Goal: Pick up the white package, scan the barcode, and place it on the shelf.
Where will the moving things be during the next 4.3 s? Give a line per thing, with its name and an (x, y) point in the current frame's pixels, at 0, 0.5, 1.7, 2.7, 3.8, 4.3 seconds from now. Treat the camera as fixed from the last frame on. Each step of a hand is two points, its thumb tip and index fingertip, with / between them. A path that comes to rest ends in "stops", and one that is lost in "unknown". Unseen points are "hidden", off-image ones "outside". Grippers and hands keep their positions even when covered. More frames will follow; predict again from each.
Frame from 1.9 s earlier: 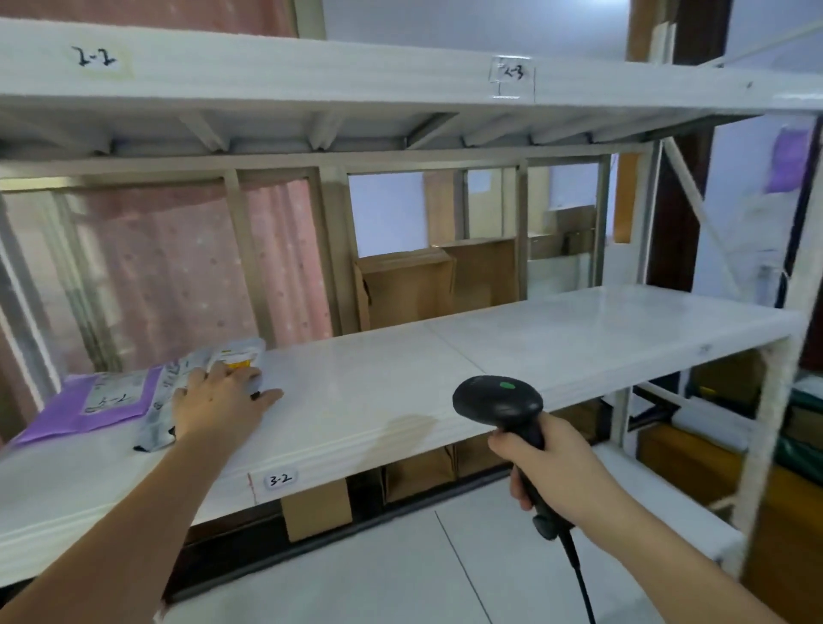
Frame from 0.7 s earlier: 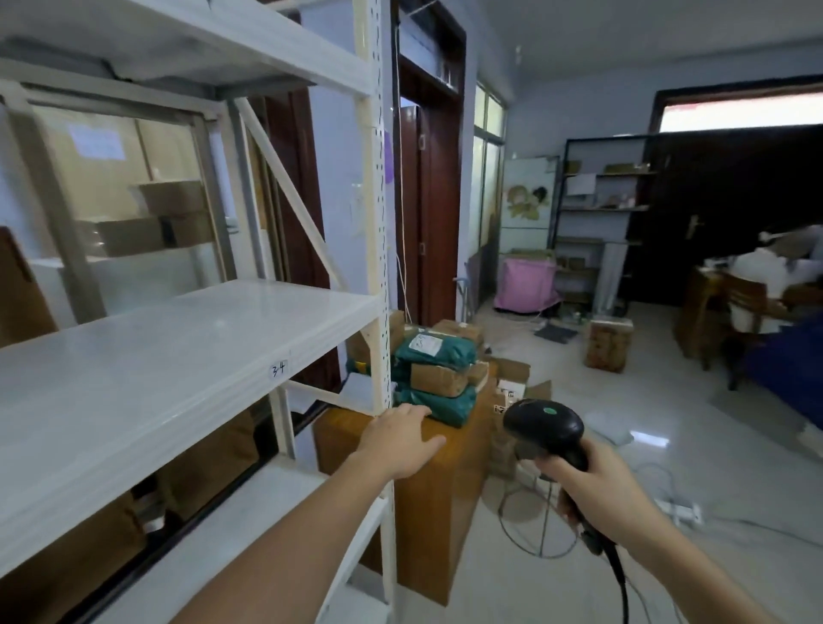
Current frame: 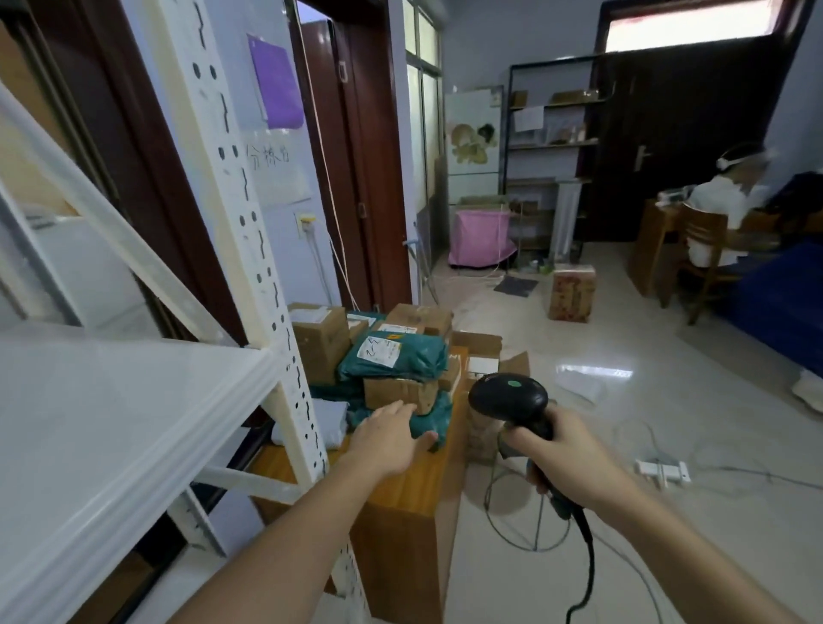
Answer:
black barcode scanner: (512, 400) (439, 329) (369, 342) (366, 345) (380, 343) (416, 322)
white package with yellow sticker: (324, 422) (324, 422) (307, 410) (296, 415) (308, 434) (351, 381)
left hand: (441, 425)/(412, 395) (399, 374)/(380, 372) (346, 405)/(312, 403) (330, 399)/(302, 417) (338, 417)/(326, 429) (347, 393)/(360, 379)
right hand: (507, 434)/(507, 431) (441, 348)/(443, 346) (373, 354)/(374, 353) (368, 356)/(366, 355) (384, 357)/(386, 358) (421, 339)/(422, 342)

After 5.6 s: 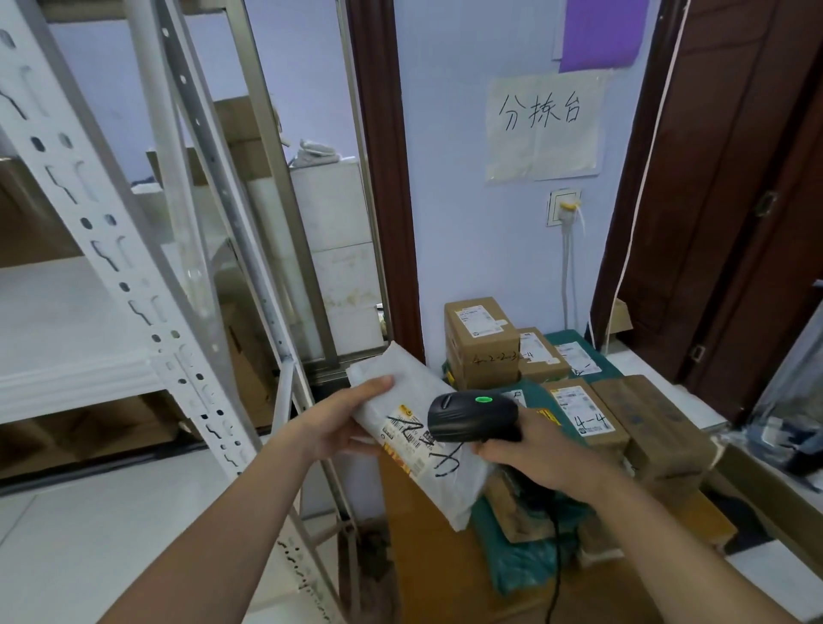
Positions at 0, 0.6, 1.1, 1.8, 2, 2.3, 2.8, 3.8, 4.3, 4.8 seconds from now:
black barcode scanner: (477, 418) (462, 407) (455, 408) (439, 441) (434, 467) (405, 536) outside outside outside hidden
white package with yellow sticker: (418, 431) (399, 384) (401, 382) (379, 413) (372, 437) (338, 509) (227, 592) outside outside outside
left hand: (398, 384)/(396, 404) (368, 387)/(366, 402) (372, 389)/(368, 402) (358, 409)/(353, 426) (343, 437)/(336, 450) (296, 514)/(295, 517) outside outside unknown
right hand: (473, 447)/(465, 414) (455, 436)/(458, 443) (448, 434)/(451, 440) (428, 483)/(432, 488) (425, 509)/(427, 514) (403, 587)/(408, 591) outside outside outside unknown

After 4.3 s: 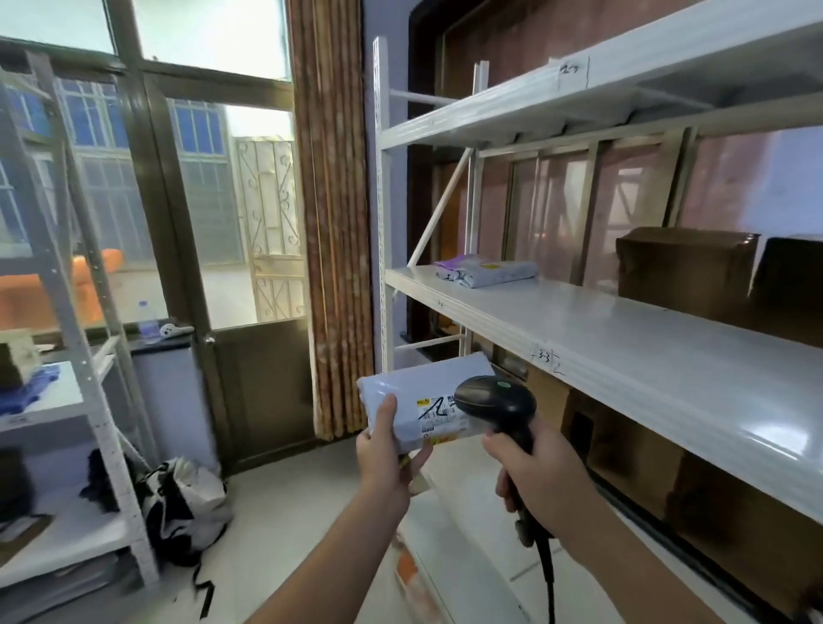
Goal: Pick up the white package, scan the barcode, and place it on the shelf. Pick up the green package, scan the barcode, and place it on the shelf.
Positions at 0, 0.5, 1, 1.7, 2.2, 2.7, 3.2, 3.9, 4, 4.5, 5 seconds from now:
black barcode scanner: (498, 401) (438, 278) (472, 252) (525, 249) (520, 253) (513, 258) (542, 341) hidden hidden hidden hidden
white package with yellow sticker: (427, 403) (396, 291) (460, 248) (526, 257) (523, 260) (495, 246) (499, 254) hidden hidden hidden hidden
left hand: (399, 400)/(397, 414) (369, 283)/(371, 294) (446, 239)/(454, 256) (521, 243)/(526, 252) (527, 259)/(529, 245) (546, 268)/(561, 254) (670, 406)/(739, 395) unknown
right hand: (485, 438)/(492, 446) (430, 300)/(431, 304) (462, 267)/(463, 271) (516, 262)/(516, 264) (509, 266)/(512, 269) (501, 270)/(504, 272) (528, 354)/(532, 353) outside unknown

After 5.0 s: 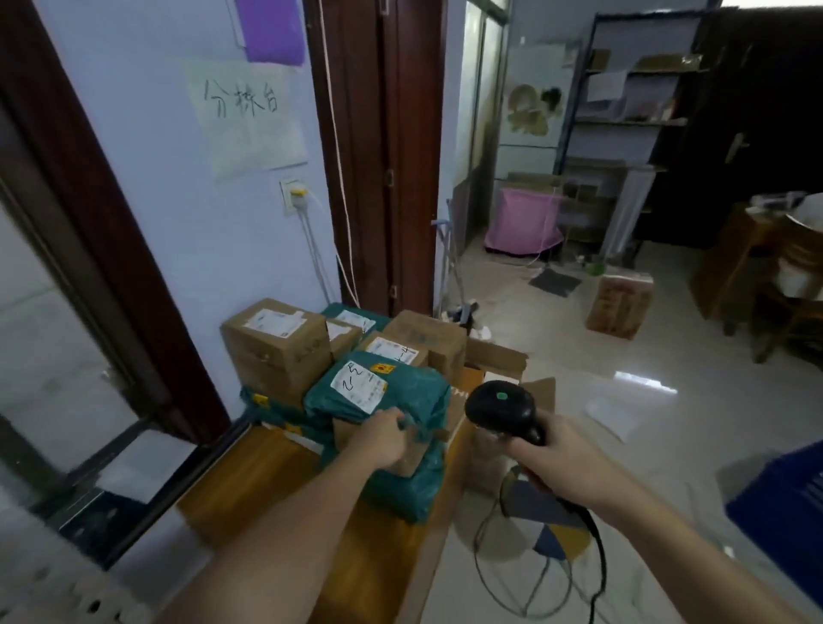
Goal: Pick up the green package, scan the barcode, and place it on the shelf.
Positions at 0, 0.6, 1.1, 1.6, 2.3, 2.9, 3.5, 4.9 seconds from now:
black barcode scanner: (504, 409) (459, 331) (474, 330) (441, 314) (414, 337) (416, 339) (417, 347) outside
green package marked 3-2: (379, 391) (394, 387) (390, 398) (380, 352) (343, 360) (345, 354) (343, 368) hidden
left hand: (403, 427)/(404, 424) (370, 383)/(375, 347) (377, 399)/(396, 366) (376, 334)/(350, 358) (351, 361)/(332, 384) (354, 361)/(336, 380) (345, 372)/(330, 392) unknown
right hand: (501, 444)/(499, 436) (459, 353)/(463, 354) (480, 346)/(479, 347) (445, 335)/(456, 338) (422, 356)/(430, 357) (423, 360)/(429, 358) (424, 367)/(425, 364) outside

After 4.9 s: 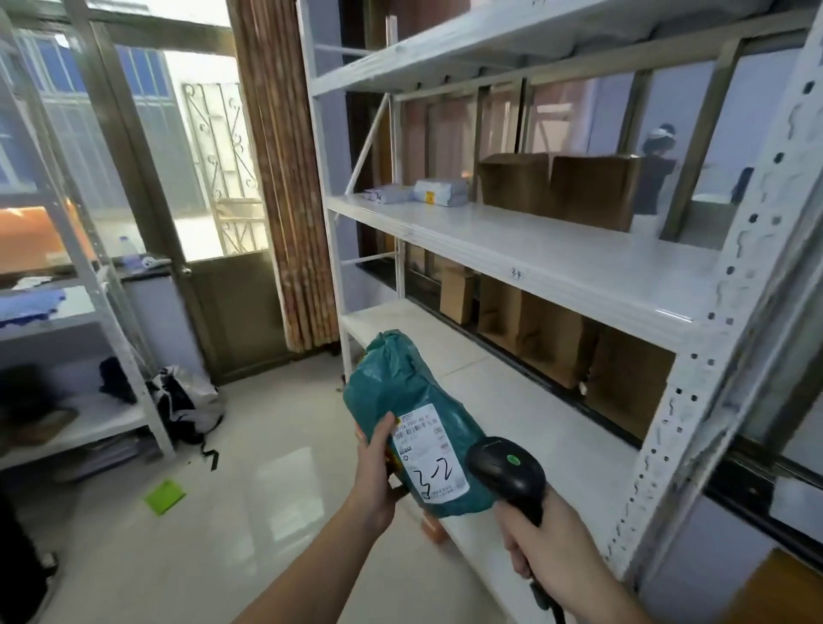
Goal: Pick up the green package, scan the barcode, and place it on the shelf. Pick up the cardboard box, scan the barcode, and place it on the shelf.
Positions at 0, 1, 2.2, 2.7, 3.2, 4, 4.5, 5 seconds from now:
black barcode scanner: (508, 473) (383, 233) (427, 167) (431, 178) (420, 183) (418, 206) (390, 277) (449, 388)
green package marked 3-2: (418, 425) (353, 251) (428, 199) (410, 194) (424, 192) (424, 193) hidden hidden
left hand: (397, 417)/(395, 423) (341, 239)/(332, 248) (452, 170)/(442, 173) (436, 197)/(447, 196) (445, 205)/(459, 193) (455, 204)/(473, 196) (478, 332)/(519, 330) (556, 454)/(616, 462)
right hand: (500, 512)/(508, 519) (376, 248)/(381, 254) (419, 179)/(422, 183) (424, 189)/(426, 193) (413, 194)/(414, 198) (410, 217)/(410, 222) (384, 285)/(388, 290) (436, 395)/(444, 396)

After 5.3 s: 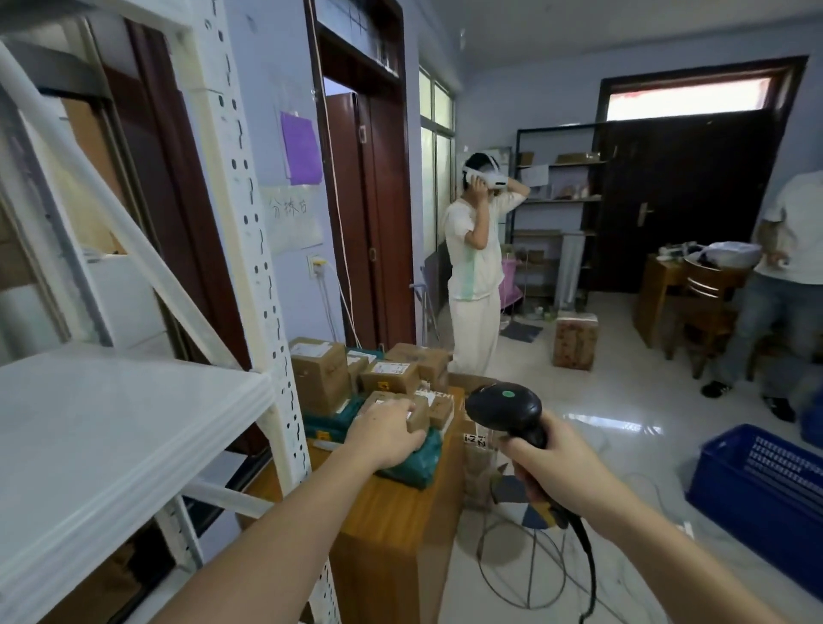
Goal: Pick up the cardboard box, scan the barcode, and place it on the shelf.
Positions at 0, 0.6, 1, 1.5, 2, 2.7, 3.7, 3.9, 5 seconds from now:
black barcode scanner: (507, 409) (466, 343) (445, 341) (429, 345) (430, 353) (422, 371) (423, 375) (424, 374) (430, 482)
cardboard box marked 3-3: (399, 412) (399, 412) (399, 416) (392, 432) (388, 435) (385, 435) (386, 435) (386, 433) (357, 614)
left hand: (427, 429)/(415, 397) (416, 399)/(410, 376) (408, 392)/(376, 383) (402, 397)/(366, 430) (412, 400)/(385, 435) (420, 401)/(384, 437) (422, 403)/(384, 437) (421, 405)/(386, 434) (423, 559)/outside
right hand: (497, 440)/(496, 429) (463, 360)/(463, 353) (447, 356)/(445, 351) (435, 357)/(436, 356) (436, 364)/(435, 362) (429, 381)/(429, 379) (431, 384)/(430, 382) (431, 384)/(430, 380) (447, 495)/(455, 491)

